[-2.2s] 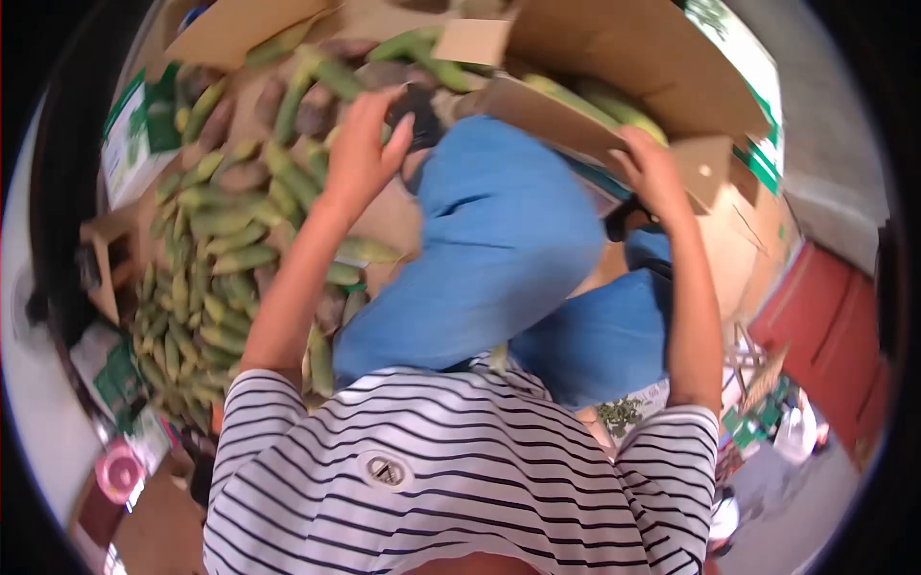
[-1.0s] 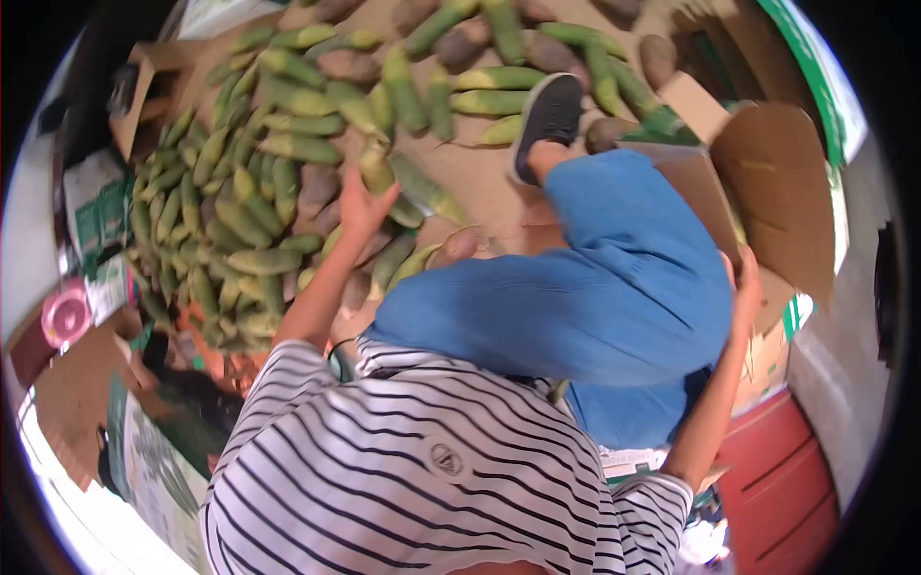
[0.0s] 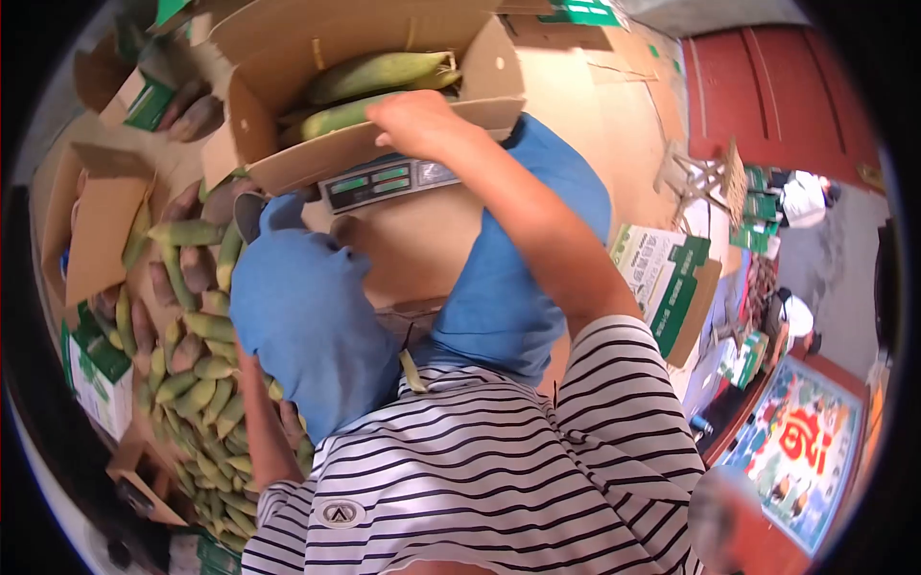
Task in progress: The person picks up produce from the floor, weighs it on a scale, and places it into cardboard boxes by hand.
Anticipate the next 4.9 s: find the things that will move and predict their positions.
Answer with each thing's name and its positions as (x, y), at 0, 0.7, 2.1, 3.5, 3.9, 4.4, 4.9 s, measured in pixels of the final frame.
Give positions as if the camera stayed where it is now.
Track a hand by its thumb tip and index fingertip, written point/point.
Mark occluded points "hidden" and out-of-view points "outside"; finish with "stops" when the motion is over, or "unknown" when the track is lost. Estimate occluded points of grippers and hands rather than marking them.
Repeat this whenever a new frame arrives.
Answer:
green and white cardboard box: (367, 93) (349, 88) (385, 82) (476, 86) (371, 68) (347, 73) (504, 101)
left hand: (242, 312)/(233, 307) (274, 361)/(264, 360) (206, 250)/(194, 240) (261, 100)/(229, 16) (367, 187)/(354, 142) (372, 114)/(375, 108) (577, 165)/(582, 166)
right hand: (382, 142)/(385, 124) (386, 134)/(382, 133) (383, 145)/(384, 126) (410, 180)/(360, 141) (434, 130)/(427, 102) outside (647, 133)/(650, 142)

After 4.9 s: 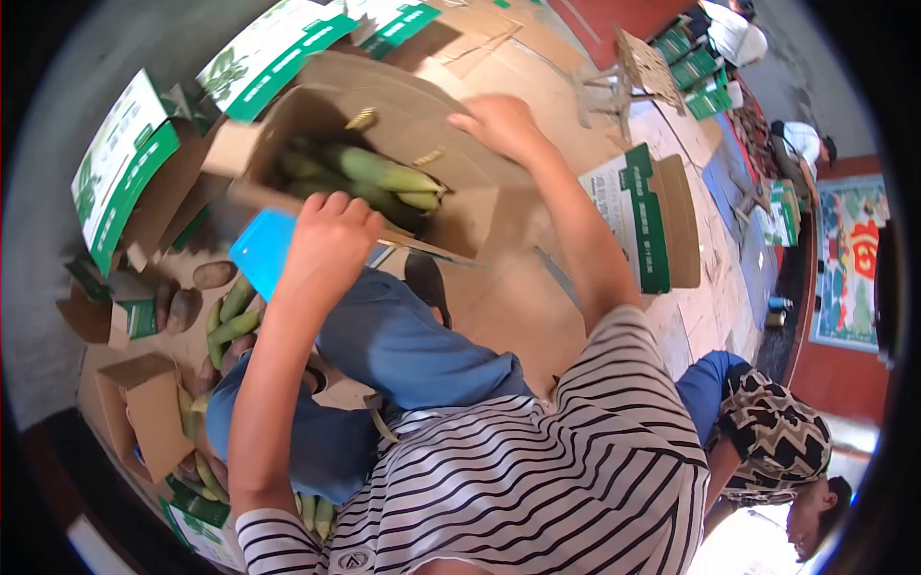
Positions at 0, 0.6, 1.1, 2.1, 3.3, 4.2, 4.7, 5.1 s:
green and white cardboard box: (374, 165) (560, 210) (560, 210) (560, 210) (560, 210) (590, 254) (597, 272) (604, 280)
green and white cardboard box: (636, 223) (648, 227) (689, 201) (433, 94) (269, 108) stops
left hand: (359, 235)/(364, 232) (437, 229)/(447, 205) (335, 230)/(334, 210) (300, 266)/(289, 235) (284, 266)/(272, 234) (294, 250)/(287, 230) (296, 246)/(287, 227) (294, 261)/(285, 237)
right hand: (451, 122)/(469, 122) (657, 212)/(664, 224) (711, 210)/(718, 225) (491, 55)/(500, 54) (616, 113)/(631, 106) (637, 271)/(636, 285) (645, 301)/(645, 313) (658, 307)/(664, 307)

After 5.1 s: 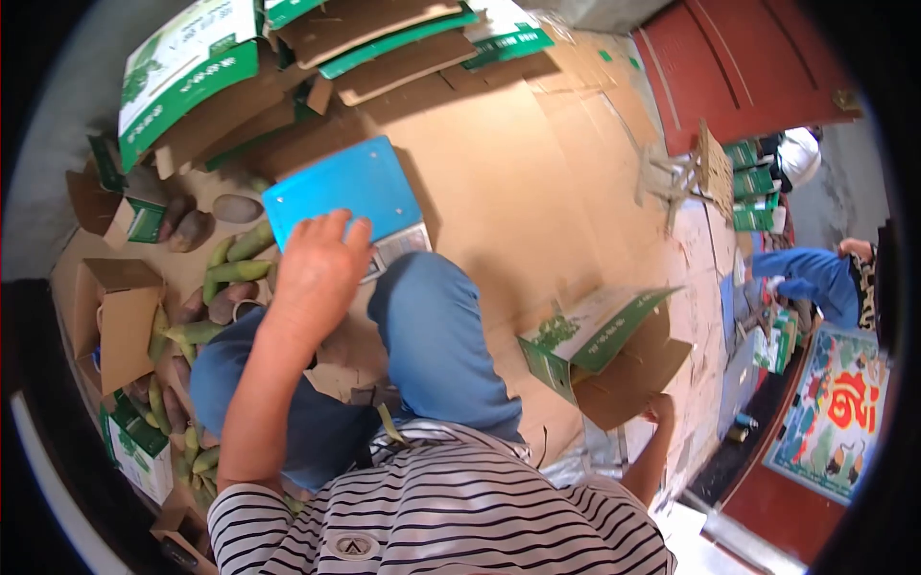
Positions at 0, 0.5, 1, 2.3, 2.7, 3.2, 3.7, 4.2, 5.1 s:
green and white cardboard box: (604, 352) (638, 347) stops
green and white cardboard box: (367, 22) (367, 22) outside (293, 177) (305, 187) (310, 177) (306, 187) (333, 198) (319, 186)
left hand: (363, 254)/(364, 226) (352, 277)/(342, 248) (335, 287)/(326, 250) (354, 309)/(353, 298) (370, 330)/(367, 320) (366, 317)/(370, 295) (282, 184)/(261, 126) (279, 164)/(274, 143) (260, 352)/(256, 348)
right hand: (645, 394)/(649, 395) (397, 31)/(396, 28) outside (382, 224)/(334, 221) (367, 261)/(320, 215) (337, 237)/(332, 219) (334, 252)/(332, 242) (326, 233)/(329, 230) (326, 245)/(327, 232)

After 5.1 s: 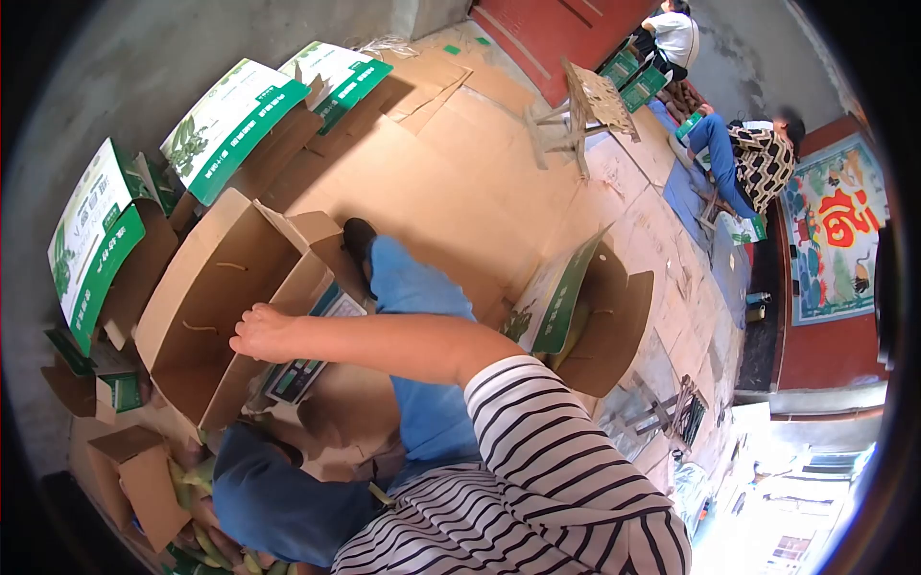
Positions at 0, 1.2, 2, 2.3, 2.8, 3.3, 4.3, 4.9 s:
green and white cardboard box: (230, 309) (216, 322) (220, 332) (218, 328) (234, 331) (223, 343) (209, 349) (203, 351)
green radish with long root: hidden hidden hidden (148, 487) (223, 341) (229, 348) stops
left hand: (264, 465)/(260, 463) (301, 423)/(301, 424) (264, 538)/(271, 542) (167, 554)/(171, 550) (196, 340)/(186, 348) (258, 494)/(256, 497) (272, 488)/(241, 485) (267, 483)/(243, 458)

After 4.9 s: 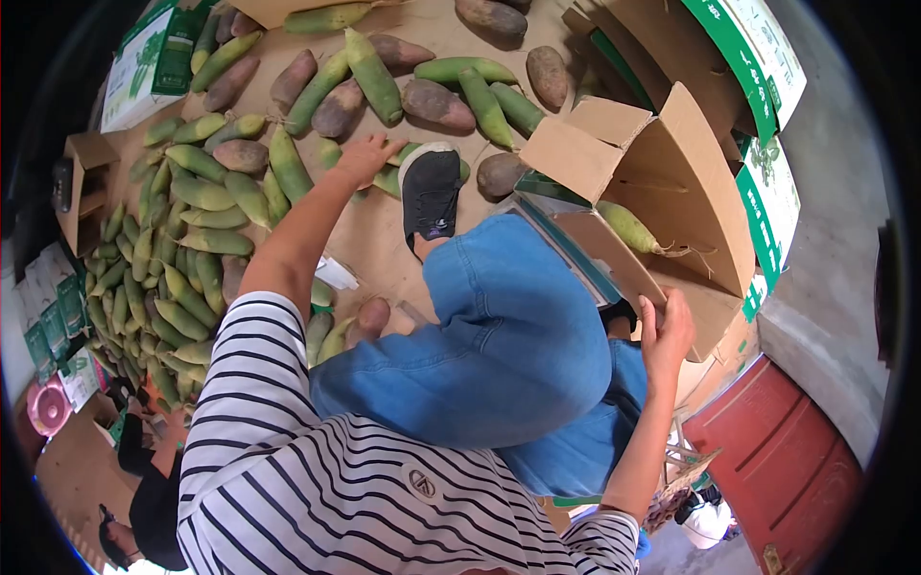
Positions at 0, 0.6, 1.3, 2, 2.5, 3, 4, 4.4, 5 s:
green and white cardboard box: (655, 216) (656, 213) (646, 213) (682, 241) (691, 255) (671, 253) (644, 225) (670, 240) (683, 268)
large green radish: (289, 167) (289, 167) (289, 165) (532, 129) (663, 260) (625, 198) stops
green radish: (247, 198) (247, 198) (247, 198) (247, 198) (247, 198) (247, 198) (247, 198) (242, 202) (781, 271)
left hand: (365, 173)/(403, 139) (398, 174)/(399, 130) (314, 193)/(281, 196) (481, 245)/(464, 165) (664, 255)/(680, 233) (444, 157)/(450, 137) (273, 244)/(272, 247) (231, 210)/(239, 211) (781, 366)/(760, 348)

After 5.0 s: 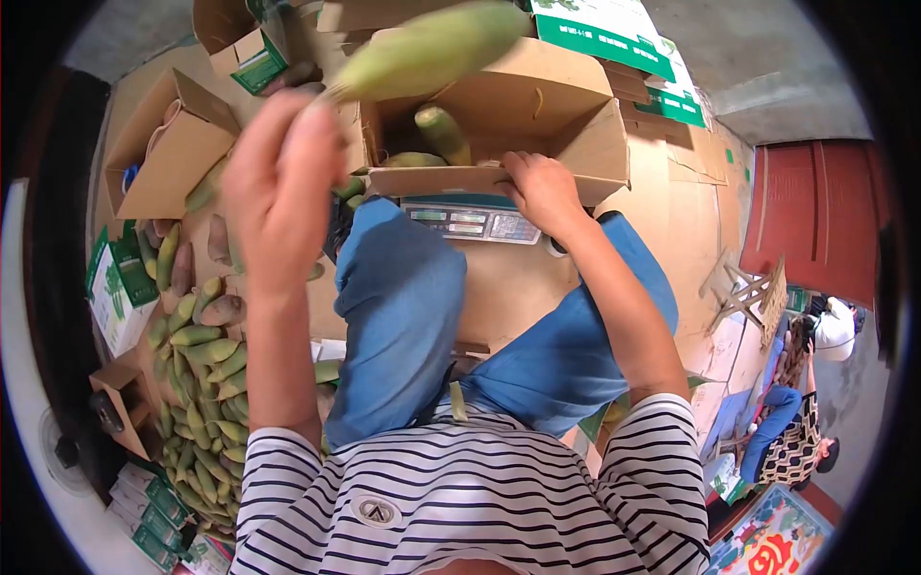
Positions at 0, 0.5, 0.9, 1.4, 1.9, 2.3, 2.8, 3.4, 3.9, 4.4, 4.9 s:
green and white cardboard box: (497, 129) (485, 127) (451, 139) (452, 141) (473, 124) (513, 130) (514, 129) (505, 122) (512, 133) (520, 139) (514, 130)
green radish: (429, 50) (447, 158) (447, 158) (447, 158) (447, 158) (447, 158) (447, 158) (447, 158) (447, 158) hidden hidden
green radish: (327, 371) (327, 371) (327, 371) (309, 375) (239, 284) (444, 123) (488, 135) stops
brownish-purple radish: hidden hidden hidden hidden hidden hidden hidden hidden (253, 299) (496, 138) hidden
left hand: (318, 114)/(341, 122) (300, 256)/(297, 256) (326, 414)/(320, 410) (333, 369)/(331, 363) (235, 306)/(199, 298) (366, 131)/(359, 106) (312, 337)/(297, 324) (311, 344)/(289, 334) (258, 303)/(219, 302) (437, 124)/(421, 79) (645, 375)/(696, 328)
right hand: (502, 184)/(515, 172) (500, 185)/(509, 172) (490, 185)/(502, 168) (486, 183)/(499, 171) (488, 186)/(504, 166) (492, 189)/(509, 174) (490, 186)/(506, 171) (490, 185)/(506, 169) (487, 185)/(501, 170) (490, 184)/(497, 170) (482, 185)/(492, 168)

